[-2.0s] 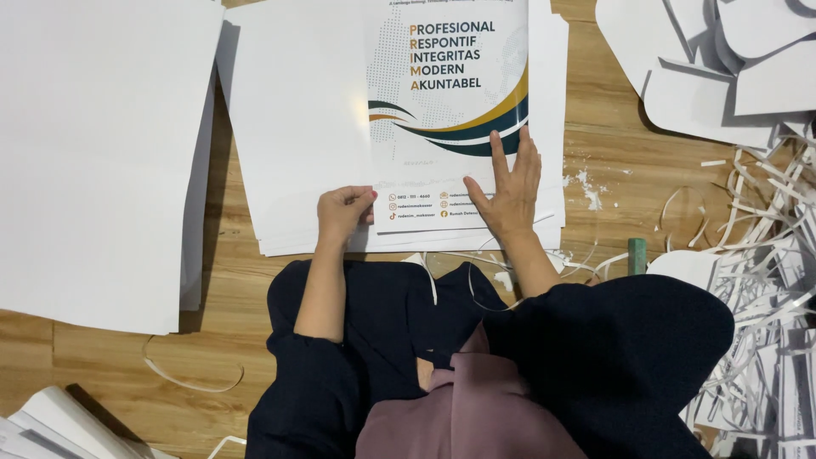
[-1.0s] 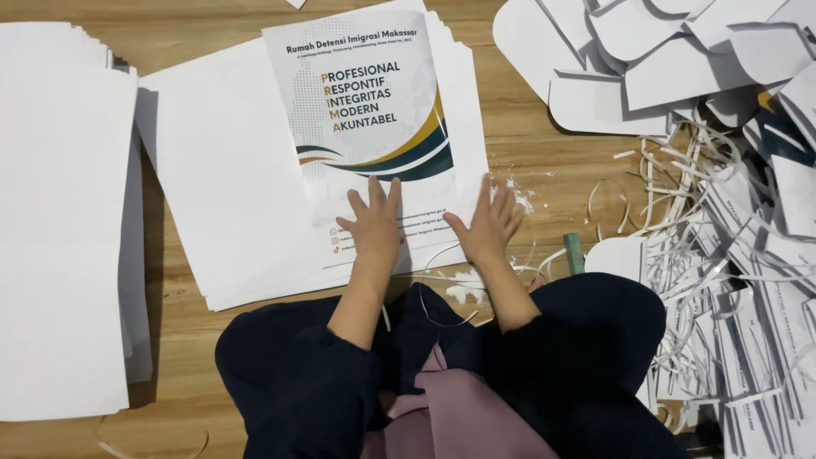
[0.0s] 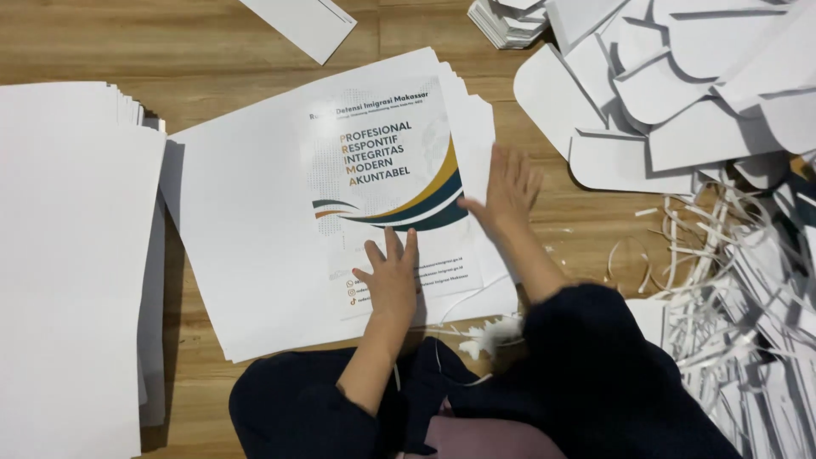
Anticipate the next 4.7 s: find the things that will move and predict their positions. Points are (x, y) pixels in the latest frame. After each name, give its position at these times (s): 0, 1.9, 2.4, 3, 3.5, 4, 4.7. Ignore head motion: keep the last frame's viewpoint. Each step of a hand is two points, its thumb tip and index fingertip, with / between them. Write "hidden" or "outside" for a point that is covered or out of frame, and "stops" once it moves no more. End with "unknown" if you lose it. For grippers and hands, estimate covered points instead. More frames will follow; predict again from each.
printed glossy folder: (393, 194) (561, 207) (812, 168) hidden hidden hidden hidden
printed glossy folder: (274, 217) (274, 217) (274, 217) (274, 217) (350, 192) (352, 183) (369, 234)
right hand: (459, 203)/(496, 147) (620, 275)/(670, 219) outside (808, 372)/outside (499, 263)/(517, 230) (505, 242)/(519, 225) (556, 237)/(531, 245)

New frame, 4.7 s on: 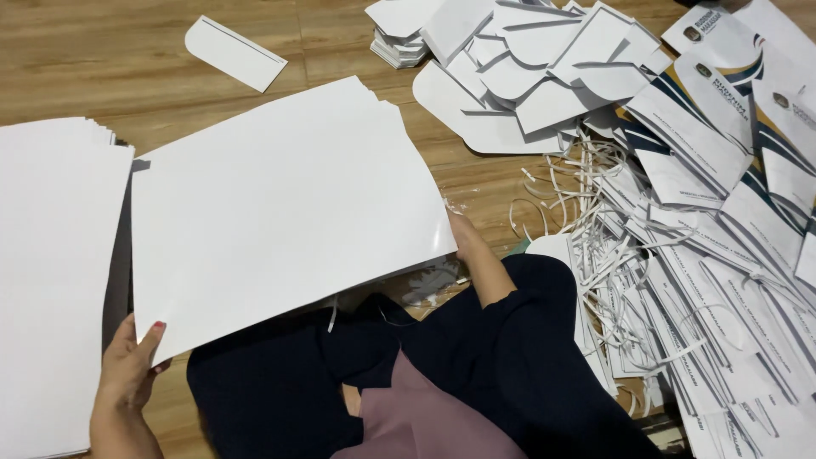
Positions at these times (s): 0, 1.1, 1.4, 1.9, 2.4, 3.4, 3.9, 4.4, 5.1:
printed glossy folder: (291, 217) (255, 202) stops
white paper pocket flap: (504, 134) (504, 134) (504, 134) (504, 134) (504, 134) (307, 230) (348, 242) (346, 242) (343, 250)
thin curled paper strip: (377, 288) (377, 288) (377, 288) (429, 305) (424, 272) hidden hidden (409, 284) (409, 284)
left hand: (159, 321)/(154, 309) (124, 289)/(118, 292) (123, 298)/(84, 289) (366, 323)/(359, 324) (370, 341)/(354, 310) (329, 262)/(331, 270) (345, 296)/(345, 294) (346, 298)/(345, 292) (348, 303)/(347, 296)
right hand: (450, 198)/(436, 212) (391, 206)/(397, 195) (390, 208)/(398, 194) (440, 308)/(444, 303) (483, 199)/(483, 190) (360, 238)/(366, 206) (378, 285)/(382, 267) (348, 314)/(349, 314) (355, 317)/(356, 314)

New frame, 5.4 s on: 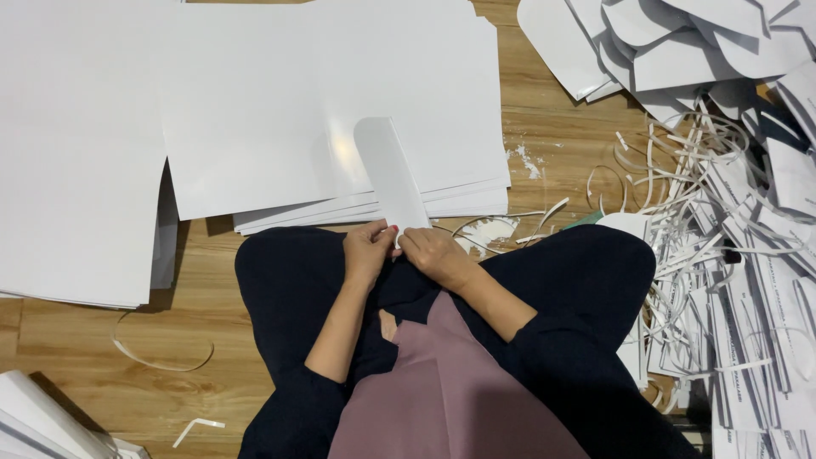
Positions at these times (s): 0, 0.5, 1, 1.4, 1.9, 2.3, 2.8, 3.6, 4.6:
white paper pocket flap: (393, 176) (389, 174) (400, 162) (391, 144) (400, 127) (399, 142) (405, 153) (405, 160) (405, 162)
left hand: (395, 229)/(394, 222) (393, 226)/(393, 221) (388, 213)/(387, 218) (403, 204)/(402, 204) (346, 145)/(319, 146) (339, 167)/(339, 171) (349, 179)/(343, 182) (353, 187)/(345, 191) (353, 191)/(347, 194)
right hand: (404, 243)/(402, 240) (407, 238)/(406, 236) (806, 223)/(786, 234) (452, 195)/(448, 191) (494, 115)/(499, 110) (470, 143)/(475, 140) (470, 151)/(474, 150) (469, 165)/(471, 161) (470, 164)/(472, 162)

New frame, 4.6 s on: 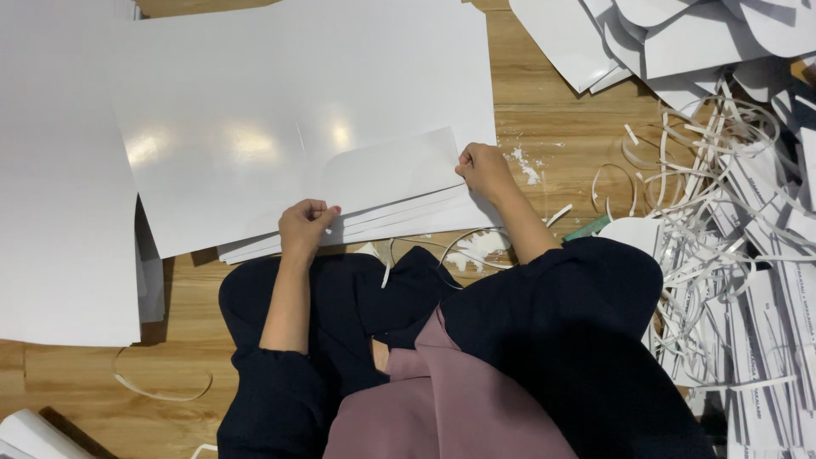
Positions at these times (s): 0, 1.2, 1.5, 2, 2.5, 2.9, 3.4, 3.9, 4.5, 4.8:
white paper pocket flap: (391, 171) (383, 179) (384, 179) (416, 160) (429, 167) (422, 158) (385, 152) (351, 173) stops
small green lighter-like tool: (588, 229) (588, 229) (588, 229) (588, 229) (588, 229) (580, 233) (447, 172) (489, 179) (537, 186) (546, 197)
left hand: (335, 211)/(330, 213) (334, 214)/(331, 214) (333, 213)/(332, 213) (378, 196)/(359, 151) (429, 195)/(425, 161) (429, 195)/(424, 161) (425, 191)/(421, 157) (428, 153)/(424, 164) (191, 224)/(125, 224) (181, 233)/(135, 244)
right hand: (461, 170)/(463, 167) (463, 173)/(464, 170) (462, 174)/(463, 170) (457, 171)/(465, 172) (519, 186)/(525, 181) (596, 221)/(573, 216) (455, 185)/(458, 174) (390, 234)/(394, 233) (536, 195)/(548, 182) (440, 179)/(463, 172)

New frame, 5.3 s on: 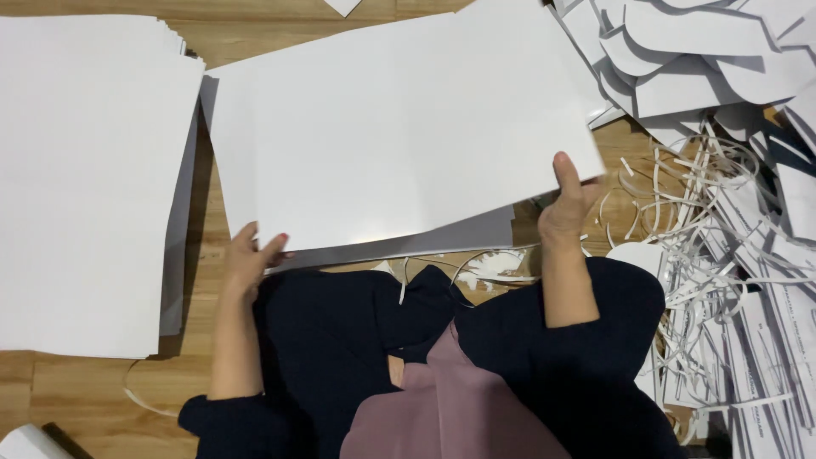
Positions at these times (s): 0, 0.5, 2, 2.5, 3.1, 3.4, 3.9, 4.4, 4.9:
printed glossy folder: (402, 128) (377, 131) (381, 133) (378, 136) (379, 133) (373, 134) (382, 149) (387, 145) (389, 159)
left hand: (280, 237)/(267, 226) (326, 218)/(333, 216) (332, 229)/(331, 227) (326, 231)/(327, 228) (392, 229)/(407, 173) (392, 216)/(407, 175) (390, 220)/(408, 172) (392, 222)/(408, 176) (432, 276)/(429, 260)
right hand: (556, 149)/(583, 143) (377, 244)/(350, 207) (410, 187)/(431, 140) (409, 191)/(426, 153) (449, 204)/(501, 171) (445, 134)/(502, 101) (424, 50)/outside (468, 235)/(502, 181) (436, 267)/(440, 227)

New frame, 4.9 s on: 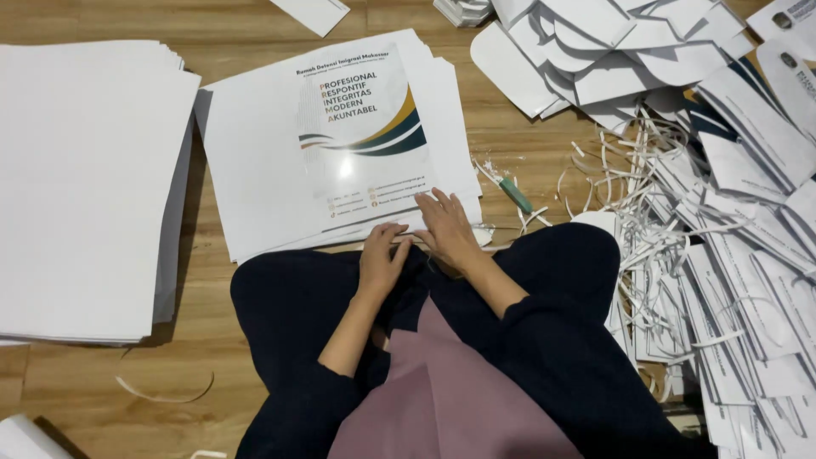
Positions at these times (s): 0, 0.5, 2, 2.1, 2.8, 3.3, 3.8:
white paper pocket flap: (510, 68) (510, 68) (510, 68) (510, 68) (512, 63) (534, 107) (397, 175)
white paper pocket flap: hidden hidden hidden hidden hidden (564, 143) (531, 124)
left hand: (411, 239)/(408, 227) (388, 234)/(393, 256) (343, 210)/(330, 193) (349, 210)/(333, 187) (360, 208)/(339, 178) (355, 226)/(343, 200) (382, 235)/(384, 234)
right hand: (415, 233)/(416, 197) (388, 248)/(390, 268) unknown

